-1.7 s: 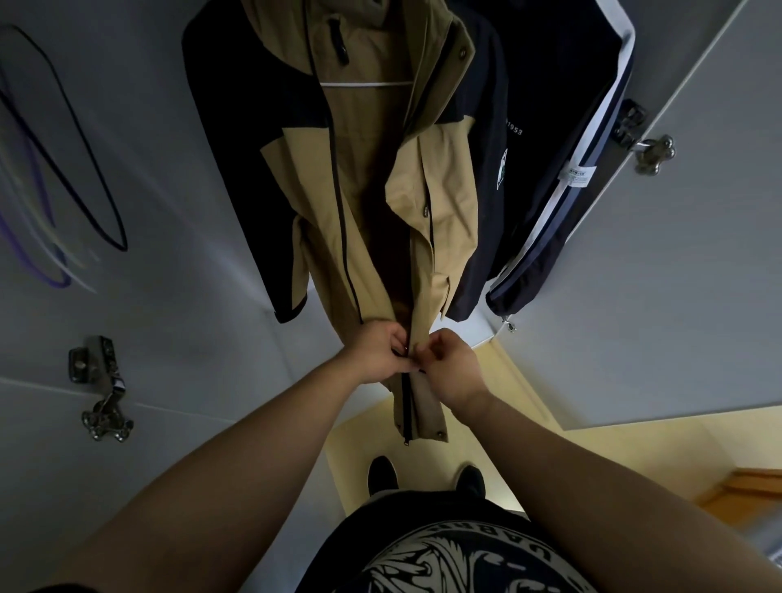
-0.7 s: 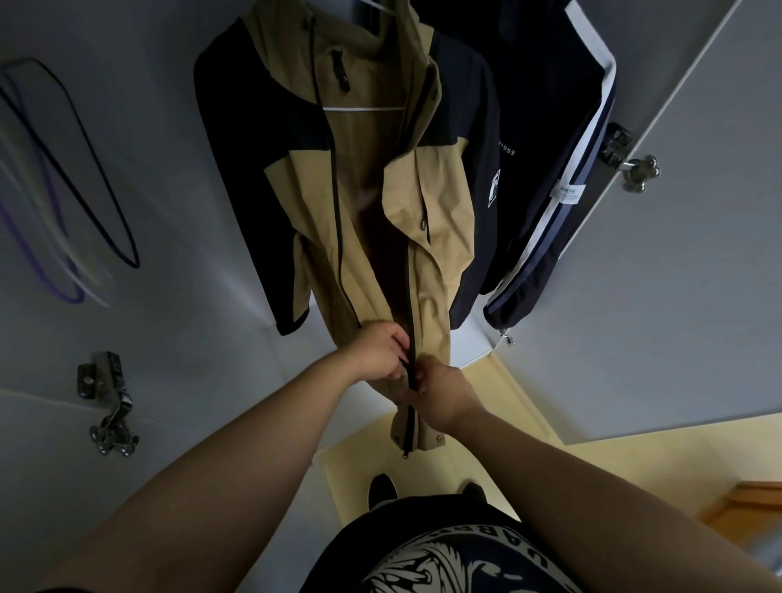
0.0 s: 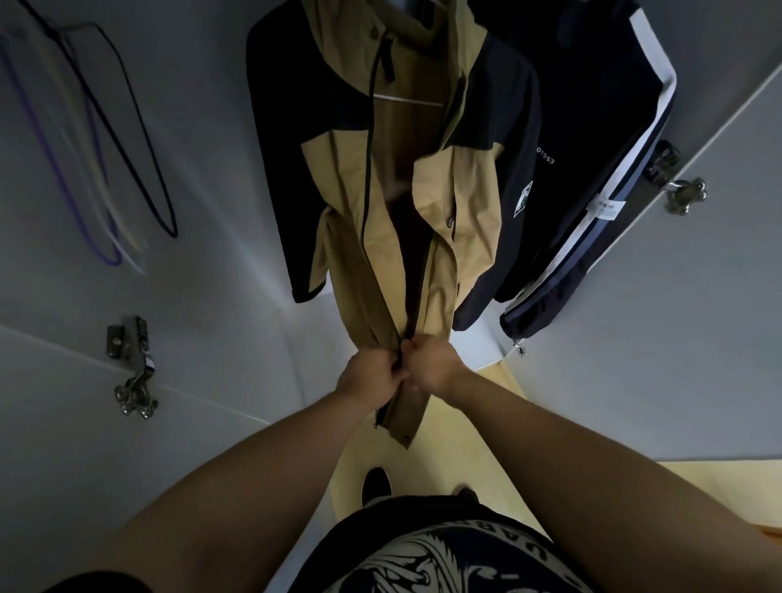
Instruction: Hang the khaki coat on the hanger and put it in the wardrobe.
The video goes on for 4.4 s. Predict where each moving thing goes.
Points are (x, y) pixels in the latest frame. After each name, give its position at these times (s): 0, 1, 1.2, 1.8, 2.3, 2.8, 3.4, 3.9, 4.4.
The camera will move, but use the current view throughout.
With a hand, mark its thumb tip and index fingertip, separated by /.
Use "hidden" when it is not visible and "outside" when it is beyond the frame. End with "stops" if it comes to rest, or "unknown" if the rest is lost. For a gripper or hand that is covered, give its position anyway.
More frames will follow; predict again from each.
khaki and black coat: (397, 208) (410, 192) (413, 186) (415, 185) (412, 186) (396, 180) (405, 137) (415, 163) (408, 156)
left hand: (406, 366)/(395, 381) (403, 306)/(393, 318) (425, 272)/(402, 289) (419, 215)/(409, 236) (403, 231)/(395, 240) (389, 145)/(385, 114) outside outside outside
right hand: (406, 349)/(404, 365) (426, 209)/(417, 226) (435, 191)/(425, 211) (443, 104)/(430, 119) outside (438, 120)/(438, 144) outside/(476, 9) outside outside

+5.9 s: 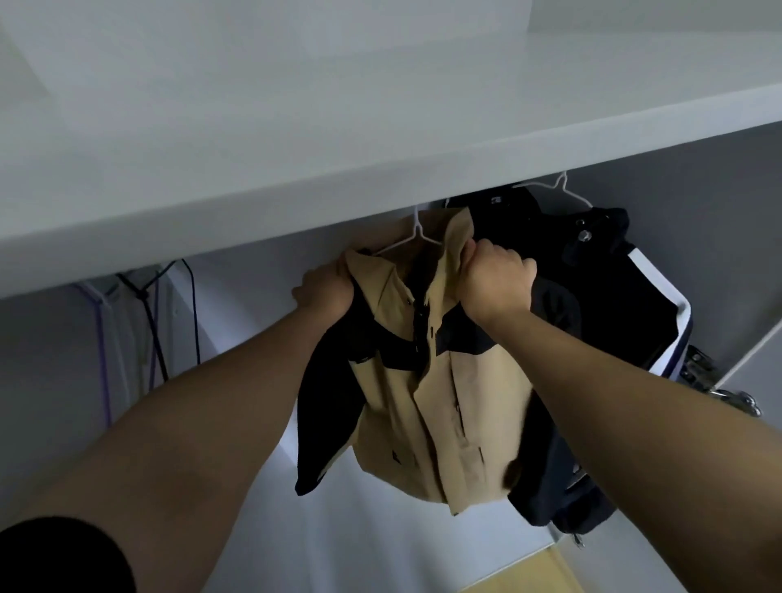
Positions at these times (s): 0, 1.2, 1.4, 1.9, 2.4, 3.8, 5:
khaki and black coat: (422, 373) (425, 353) (415, 356) (401, 363) (412, 359) (429, 349) (425, 349)
left hand: (338, 271)/(334, 279) (300, 296)/(294, 273) (290, 291)/(288, 258) (272, 270)/(292, 271) (270, 272)/(282, 281) (312, 278)/(315, 275) (398, 279)/(391, 280)
right hand: (474, 256)/(474, 266) (550, 300)/(530, 292) (545, 299)/(528, 293) (529, 304)/(524, 285) (486, 255)/(481, 267) (557, 313)/(546, 296) (464, 331)/(459, 306)

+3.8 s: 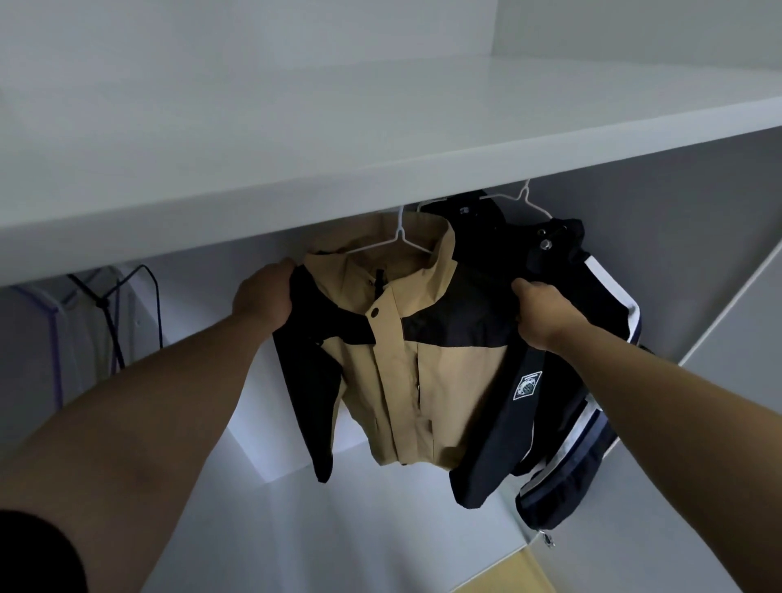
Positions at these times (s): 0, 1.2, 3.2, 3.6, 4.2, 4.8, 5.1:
khaki and black coat: (403, 357) (400, 357) (416, 344) (416, 344) (427, 348) (414, 346) (410, 341)
left hand: (284, 286)/(287, 284) (372, 286)/(364, 288) (376, 536)/(386, 533) (391, 494)/(396, 493) (400, 494)/(404, 490) stops
right hand: (525, 319)/(515, 303) (437, 338)/(432, 313) (453, 544)/(447, 536) (415, 507)/(415, 487) (415, 501)/(414, 504) stops

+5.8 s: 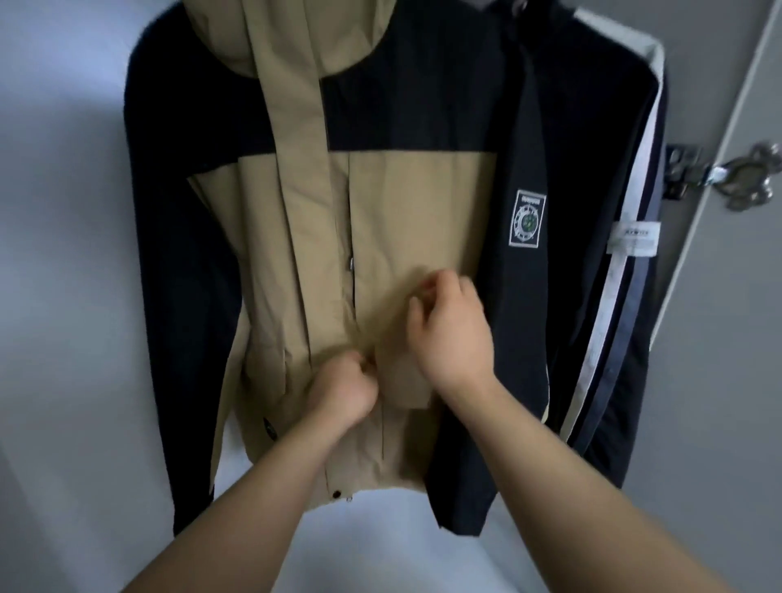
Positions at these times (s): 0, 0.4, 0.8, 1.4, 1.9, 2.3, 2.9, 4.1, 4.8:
khaki and black coat: (336, 238) (362, 260) (355, 254) (365, 258) (371, 230) (365, 227) (356, 211) (355, 211) (368, 209)
left hand: (368, 367)/(370, 374) (439, 48)/(435, 18) (514, 25)/(518, 32) (509, 11)/(470, 59) outside outside outside outside (205, 44)/(202, 42)
right hand: (418, 297)/(422, 289) (537, 98)/(572, 69) (528, 113)/(519, 144) (649, 172)/(633, 167) (544, 16)/(528, 50) (488, 49)/(474, 16) outside/(464, 5) outside/(459, 10) (221, 70)/(219, 61)

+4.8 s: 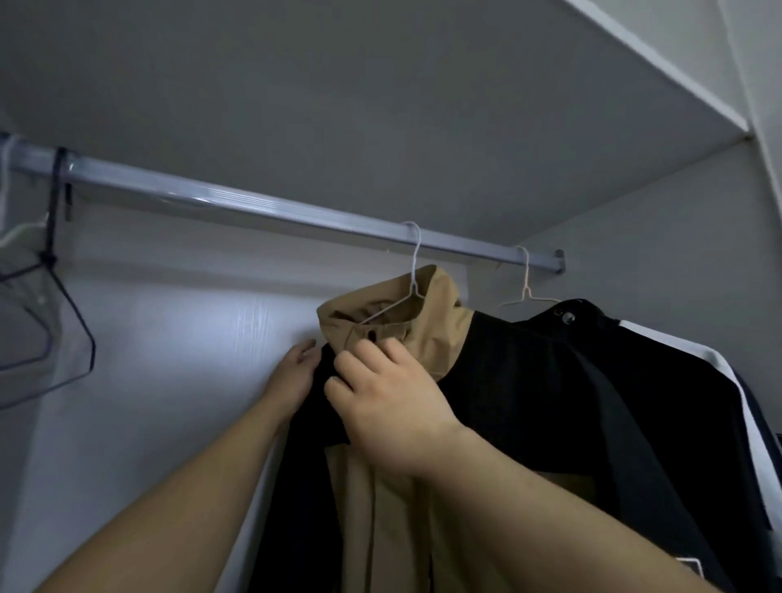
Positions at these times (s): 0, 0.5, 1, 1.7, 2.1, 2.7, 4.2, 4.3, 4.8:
khaki and black coat: (440, 459) (425, 450) (407, 444) (404, 433) (418, 443) (415, 450) (420, 460) (420, 456) (424, 449)
left hand: (322, 348)/(318, 343) (286, 373)/(287, 358) (272, 359)/(277, 358) (275, 334)/(277, 353) (289, 342)/(296, 350) (270, 374)/(286, 374) (342, 312)/(348, 332) (343, 306)/(349, 328) (382, 295)/(363, 307)
right hand: (345, 400)/(345, 391) (333, 381)/(335, 340) (306, 326)/(348, 300) (339, 300)/(335, 286) (315, 333)/(299, 323) (326, 339)/(317, 343) (503, 316)/(512, 346) (498, 309)/(504, 340) (450, 273)/(474, 284)

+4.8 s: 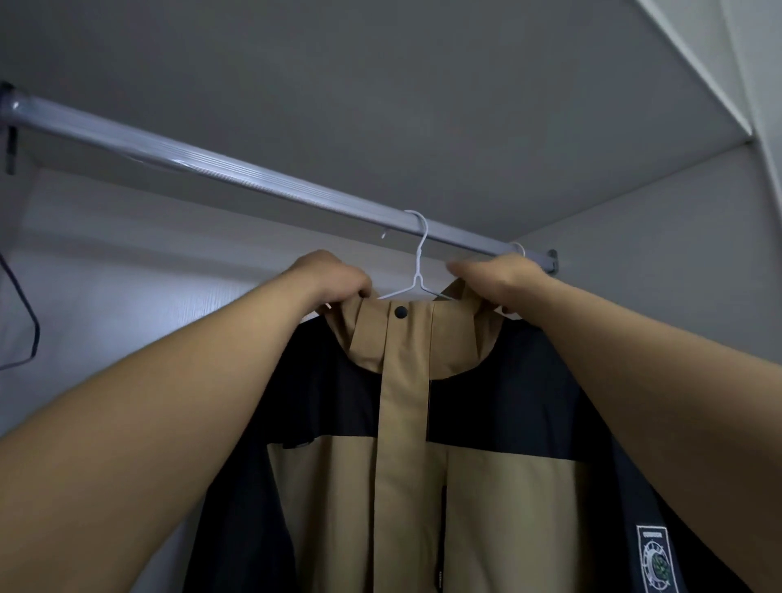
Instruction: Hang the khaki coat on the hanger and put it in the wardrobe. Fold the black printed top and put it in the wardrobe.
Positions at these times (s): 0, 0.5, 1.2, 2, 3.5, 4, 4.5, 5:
left hand: (375, 284)/(354, 298) (333, 264)/(340, 275) (328, 310)/(325, 320) unknown
right hand: (449, 264)/(472, 278) (501, 253)/(499, 255) (529, 311)/(532, 330) unknown

